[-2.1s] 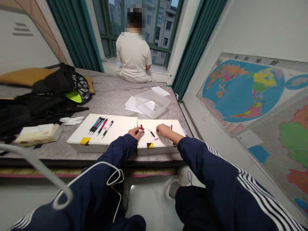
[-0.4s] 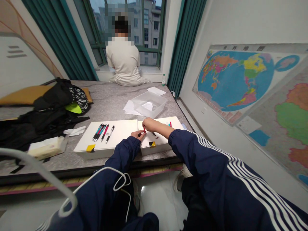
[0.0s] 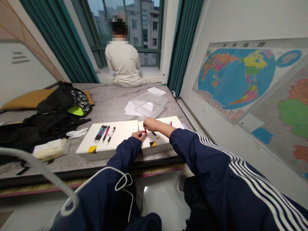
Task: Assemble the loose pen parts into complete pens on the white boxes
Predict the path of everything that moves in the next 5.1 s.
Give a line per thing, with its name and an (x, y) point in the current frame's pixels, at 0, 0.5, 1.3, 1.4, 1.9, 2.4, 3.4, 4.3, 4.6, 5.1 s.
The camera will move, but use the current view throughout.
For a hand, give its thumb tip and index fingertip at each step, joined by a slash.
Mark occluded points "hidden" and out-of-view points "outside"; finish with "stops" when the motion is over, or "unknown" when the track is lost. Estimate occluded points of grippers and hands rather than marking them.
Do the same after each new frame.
left hand: (146, 134)/(145, 133) (147, 134)/(145, 132) (146, 134)/(145, 133) (146, 134)/(145, 132) (146, 134)/(145, 132) (146, 134)/(145, 132) (146, 134)/(145, 133) (145, 133)/(145, 132) (142, 130)/(141, 128) (139, 128)/(139, 129)
right hand: (145, 127)/(146, 128) (145, 127)/(146, 128) (144, 127)/(145, 127) (144, 129)/(145, 129) (154, 133)/(152, 133) (153, 133)/(151, 133) (145, 128)/(144, 129) (144, 130)/(143, 128) (145, 127)/(145, 125) (146, 127)/(146, 125)

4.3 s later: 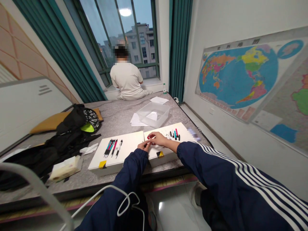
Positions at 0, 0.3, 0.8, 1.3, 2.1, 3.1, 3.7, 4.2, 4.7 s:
left hand: (151, 143)/(151, 142) (147, 140)/(146, 138) (145, 139)/(145, 140) (148, 141)/(149, 141) (151, 143)/(152, 142) (153, 148)/(152, 142) (155, 150)/(151, 140) (154, 150)/(151, 141) (152, 145)/(152, 145)
right hand: (149, 141)/(148, 138) (150, 137)/(150, 136) (151, 137)/(150, 136) (152, 135)/(151, 134) (156, 139)/(155, 139) (152, 147)/(150, 145) (152, 147)/(149, 145) (152, 148)/(150, 146) (154, 144)/(154, 143)

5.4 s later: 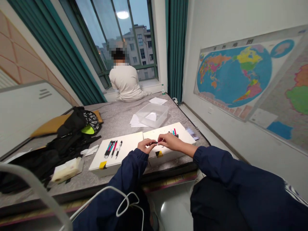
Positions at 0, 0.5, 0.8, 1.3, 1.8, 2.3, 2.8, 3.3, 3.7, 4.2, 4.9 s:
red pen barrel: (159, 142) (155, 164) (155, 177) (150, 208) (149, 210) (152, 208) (150, 199) (152, 200) (152, 202) (152, 202) (142, 136)
black pen grip with refill: (152, 144) (147, 168) (144, 187) (133, 221) (131, 225) (131, 220) (136, 210) (140, 213) (138, 213) (141, 211) (140, 142)
left hand: (156, 144)/(156, 142) (150, 169)/(150, 164) (148, 186)/(150, 181) (137, 221)/(139, 213) (136, 227)/(137, 216) (137, 226)/(138, 214) (135, 213)/(141, 201) (130, 212)/(144, 208) (136, 218)/(137, 208) (145, 211)/(148, 200) (144, 141)/(142, 139)
right hand: (159, 143)/(159, 142) (156, 165)/(155, 164) (156, 184)/(151, 179) (149, 213)/(146, 203) (150, 217)/(148, 206) (150, 221)/(150, 204) (153, 208)/(154, 203) (155, 208)/(154, 199) (156, 208)/(156, 201) (154, 214)/(155, 208) (172, 146)/(172, 147)

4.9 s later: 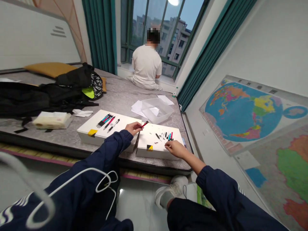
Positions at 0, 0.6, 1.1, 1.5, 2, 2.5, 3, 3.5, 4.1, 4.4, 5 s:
red pen barrel: (144, 125) (140, 128) (143, 128) (144, 127) (145, 128) (148, 130) (148, 129) (149, 130) stops
small red pen end piece: (157, 142) (155, 140) (155, 139) (155, 139) (155, 139) (155, 129) (155, 129) (155, 130) hidden hidden hidden
right hand: (166, 147)/(166, 148) (159, 142)/(154, 140) (158, 142)/(155, 142) (157, 141)/(155, 142) (157, 139)/(155, 139) (154, 130)/(154, 129) (156, 129)/(155, 129) (156, 131)/(157, 132) (156, 133)/(156, 136) stops

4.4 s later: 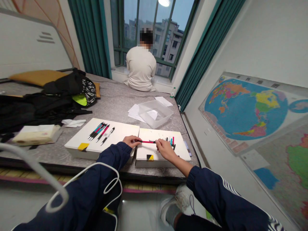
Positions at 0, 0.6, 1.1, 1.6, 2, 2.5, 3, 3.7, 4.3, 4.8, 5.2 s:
red pen barrel: (148, 142) (148, 142) (149, 142) (147, 144) (146, 134) (116, 130) (114, 135) stops
black pen grip with refill: (139, 141) (139, 141) (139, 141) (139, 143) (138, 138) (111, 136) (109, 139) (106, 143) stops
short black pen section: (157, 142) (157, 142) (157, 142) (157, 142) (157, 142) (157, 142) (157, 142) (157, 142) (158, 141) (139, 136) (136, 137)
left hand: (141, 143)/(141, 141) (141, 143)/(141, 140) (141, 143)/(141, 140) (141, 145)/(142, 142) (140, 140)/(139, 138) (114, 139)/(110, 139) (117, 138)/(112, 132) (157, 144)/(159, 143) (158, 143)/(159, 143) (142, 138)/(141, 134) (138, 135)/(137, 134)
right hand: (156, 140)/(157, 148) (156, 142)/(157, 147) (157, 142)/(157, 147) (153, 143)/(154, 148) (155, 141)/(152, 143) (142, 177)/(141, 180) (143, 185)/(142, 183) (152, 169)/(150, 167) (155, 159)/(156, 157) (164, 147)/(163, 146) (163, 146)/(161, 146)

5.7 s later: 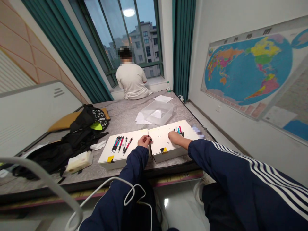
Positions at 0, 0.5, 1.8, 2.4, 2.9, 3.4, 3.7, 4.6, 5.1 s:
left hand: (151, 137)/(149, 137) (153, 138)/(151, 137) (157, 143)/(156, 142) (155, 141)/(154, 139) (155, 141)/(155, 139) (154, 140)/(153, 137) (155, 140)/(153, 141) (152, 139)/(150, 141) (152, 139)/(150, 141)
right hand: (171, 140)/(170, 138) (171, 140)/(170, 138) (157, 142)/(155, 141) (177, 132)/(176, 133) (175, 135)/(174, 136) (174, 134)/(173, 134) (167, 137)/(165, 136) (157, 141)/(157, 140) (158, 141)/(157, 140)

